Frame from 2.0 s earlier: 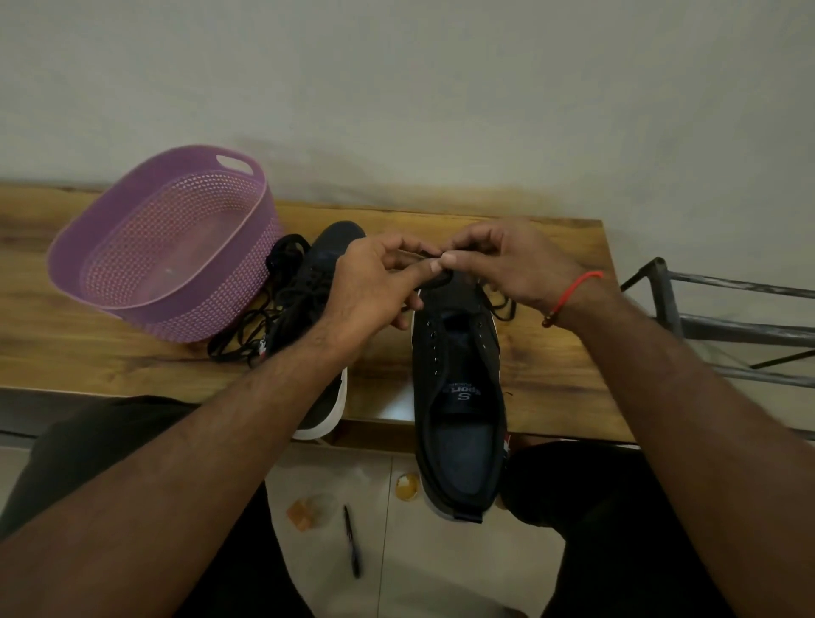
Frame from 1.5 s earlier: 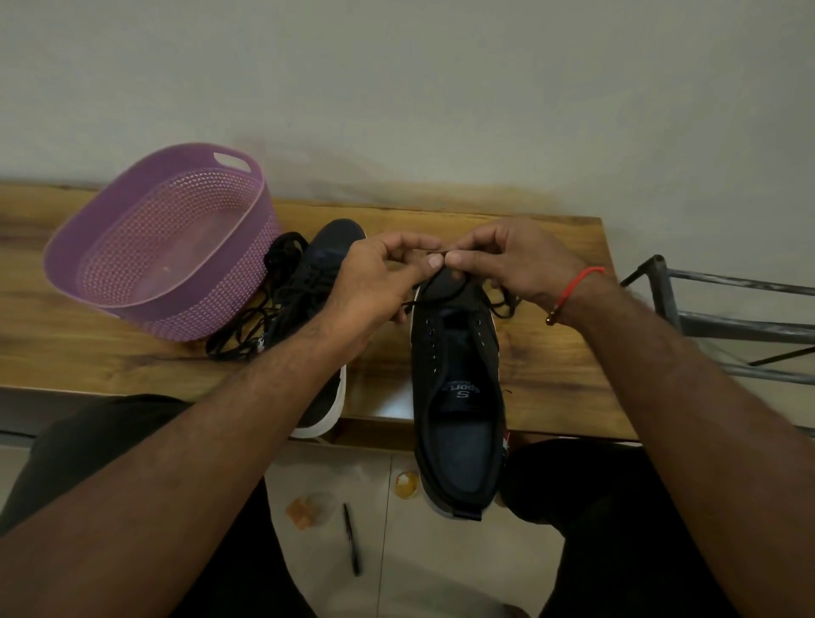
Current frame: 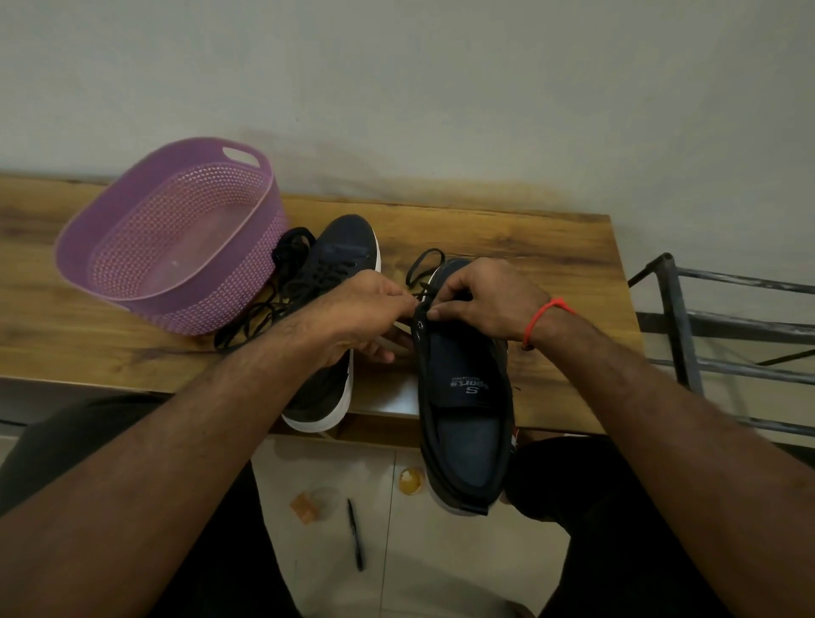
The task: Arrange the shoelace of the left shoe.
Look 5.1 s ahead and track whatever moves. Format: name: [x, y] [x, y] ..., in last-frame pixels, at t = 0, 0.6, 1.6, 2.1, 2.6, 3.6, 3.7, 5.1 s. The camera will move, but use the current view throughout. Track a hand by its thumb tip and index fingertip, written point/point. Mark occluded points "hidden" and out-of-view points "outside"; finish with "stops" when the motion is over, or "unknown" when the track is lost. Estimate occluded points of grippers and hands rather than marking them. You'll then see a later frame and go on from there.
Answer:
black shoelace: [425, 270] [426, 269] [433, 262] [418, 255] [422, 246] [434, 292] [451, 297] [511, 296]
left hand: [415, 306]/[426, 311] [431, 312]/[431, 310] [403, 229]/[401, 228] [390, 191]/[399, 188] [390, 240]/[410, 231] [401, 275]/[413, 246] [414, 282]/[424, 258] [441, 278]/[432, 283]
right hand: [428, 311]/[430, 308] [438, 316]/[434, 308] [426, 233]/[424, 250] [424, 304]/[418, 283] [436, 232]/[428, 226] [495, 221]/[484, 220] [490, 238]/[490, 254] [508, 257]/[529, 278]

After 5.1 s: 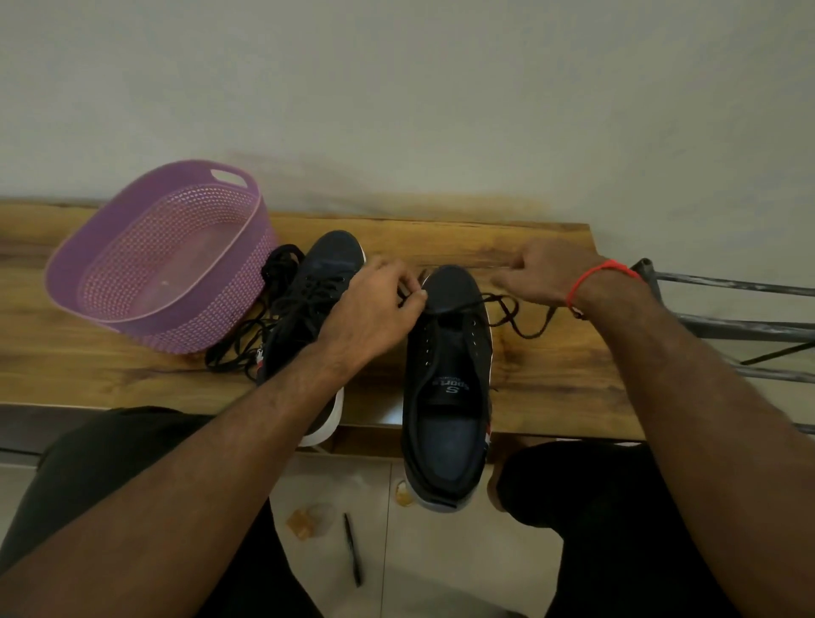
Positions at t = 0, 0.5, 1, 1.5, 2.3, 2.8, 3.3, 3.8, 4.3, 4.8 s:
black shoelace: [494, 306] [498, 314] [418, 270] [467, 294] [464, 289] [490, 307] [487, 311] [485, 312] [502, 335] [499, 329]
left hand: [426, 290]/[418, 295] [429, 233]/[451, 255] [390, 218]/[392, 205] [458, 293]/[459, 285] [460, 308]/[457, 302] [446, 325]/[424, 256] [445, 326]/[410, 258] [444, 329]/[409, 260] [447, 329]/[412, 262] [414, 306]/[426, 288]
right hand: [490, 268]/[510, 288] [455, 264]/[447, 269] [442, 283]/[446, 281] [468, 307]/[480, 327] [470, 300]/[466, 316] [536, 296]/[548, 294] [533, 326]/[548, 333] [511, 329]/[524, 329] [475, 313]/[481, 317] [462, 314]/[475, 315]

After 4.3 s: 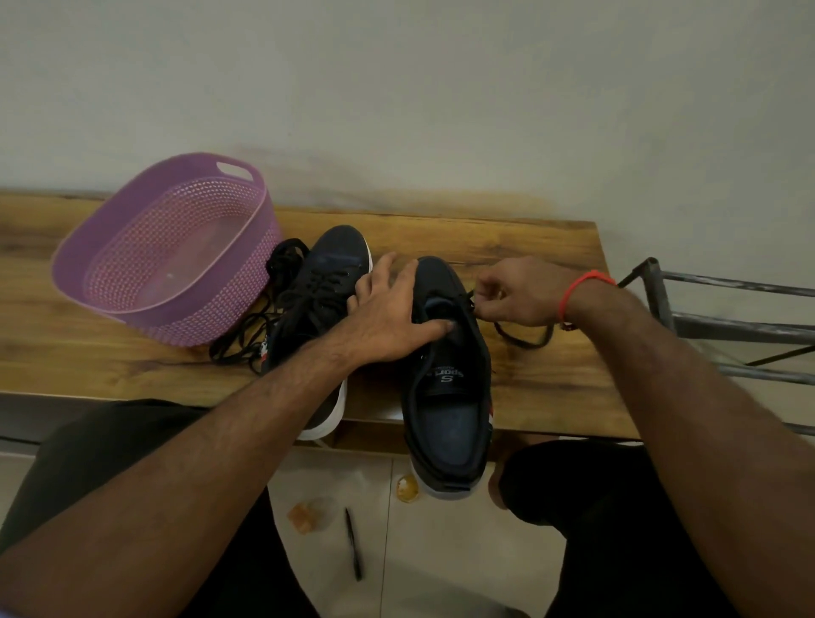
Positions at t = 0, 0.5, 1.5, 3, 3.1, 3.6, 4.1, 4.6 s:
black shoelace: [507, 331] [504, 326] [505, 334] [520, 346] stops
left hand: [451, 325]/[417, 257] [419, 301]/[430, 284] [417, 302]/[412, 295] [413, 299]/[400, 304] [413, 304]/[402, 307] [415, 304]/[403, 305] [406, 305]/[398, 307] [412, 295]/[399, 306]
right hand: [479, 309]/[485, 313] [466, 309]/[480, 311] [456, 311]/[466, 312] [460, 312]/[467, 308] [457, 309]/[465, 307] [463, 311]/[462, 303] [458, 302]/[465, 307] [456, 301]/[467, 309]

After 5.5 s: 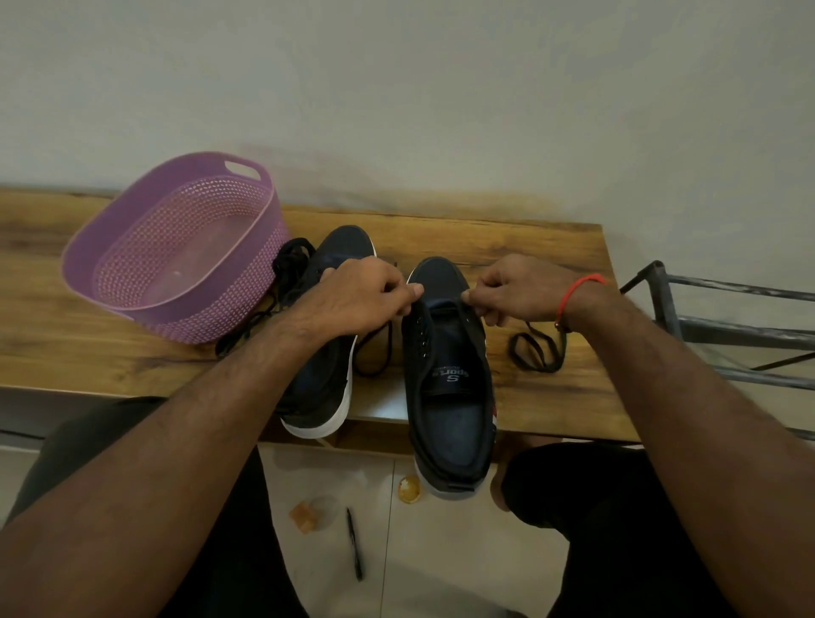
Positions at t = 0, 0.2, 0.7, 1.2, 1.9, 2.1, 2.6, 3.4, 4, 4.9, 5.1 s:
black shoelace: [528, 347] [523, 340] [479, 256] [510, 184] hidden hidden hidden hidden [537, 183] [468, 298] [468, 300]
left hand: [423, 281]/[406, 312] [421, 257]/[413, 290] [392, 155]/[399, 195] outside unknown
right hand: [459, 291]/[475, 313] [456, 266]/[472, 295] [479, 161]/[484, 204] outside unknown

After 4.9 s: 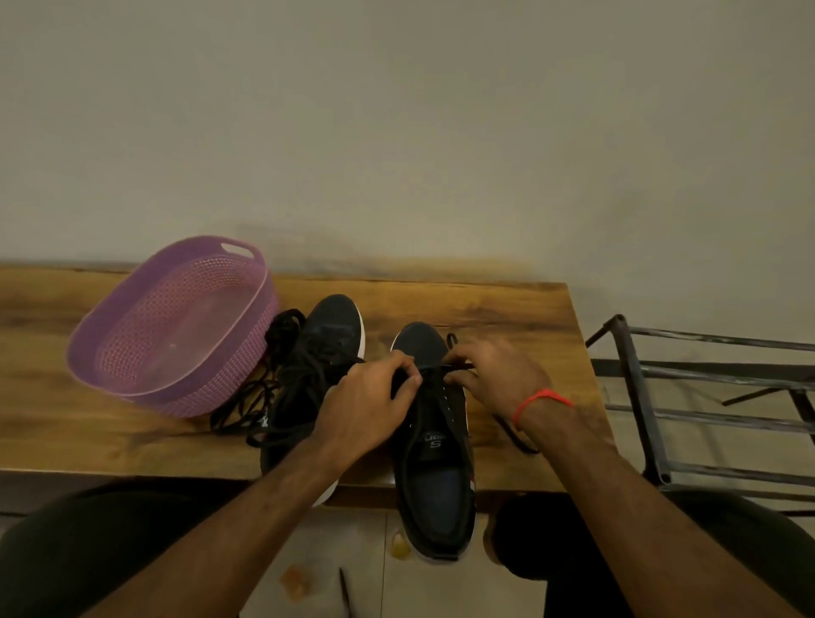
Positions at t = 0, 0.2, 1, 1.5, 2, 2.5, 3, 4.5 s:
black shoelace: [446, 367] [446, 369] [472, 390] [475, 381] [514, 281] hidden hidden [508, 400]
left hand: [419, 373]/[418, 373] [418, 372]/[414, 371] [417, 374]/[414, 374] [410, 348]/[414, 345] outside unknown
right hand: [445, 370]/[441, 359] [446, 372]/[450, 368] [469, 354]/[483, 357] [465, 325]/[462, 322] outside unknown

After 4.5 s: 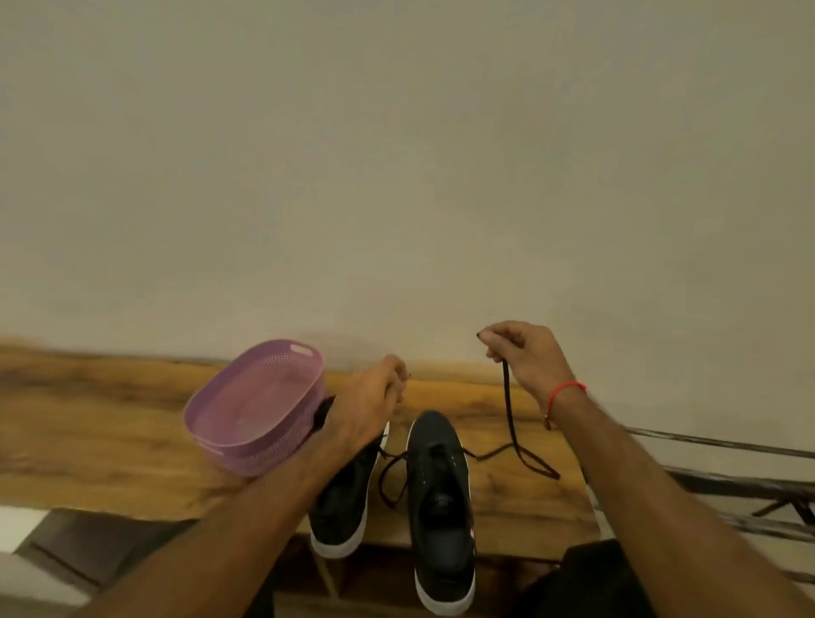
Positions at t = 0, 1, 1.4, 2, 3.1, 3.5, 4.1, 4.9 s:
black shoelace: [490, 451] [513, 441] [513, 440] [411, 450] [401, 416] [408, 437] [399, 413] [405, 450]
black sneaker, partly laced: [441, 507] [436, 487] [438, 489] [439, 488] [435, 492] stops
left hand: [399, 379]/[406, 377] [405, 449]/[417, 455] [407, 444]/[417, 460] [404, 414]/[405, 413] [374, 369]/[383, 362] [416, 453]/[421, 435] [382, 361]/[389, 358] [407, 437]/[404, 441]
right hand: [483, 337]/[479, 341] [422, 450]/[424, 449] [416, 451]/[418, 451] [406, 446]/[405, 437] [413, 448]/[415, 443] [413, 422]/[414, 420] [414, 448]/[414, 444] [416, 442]/[410, 435]

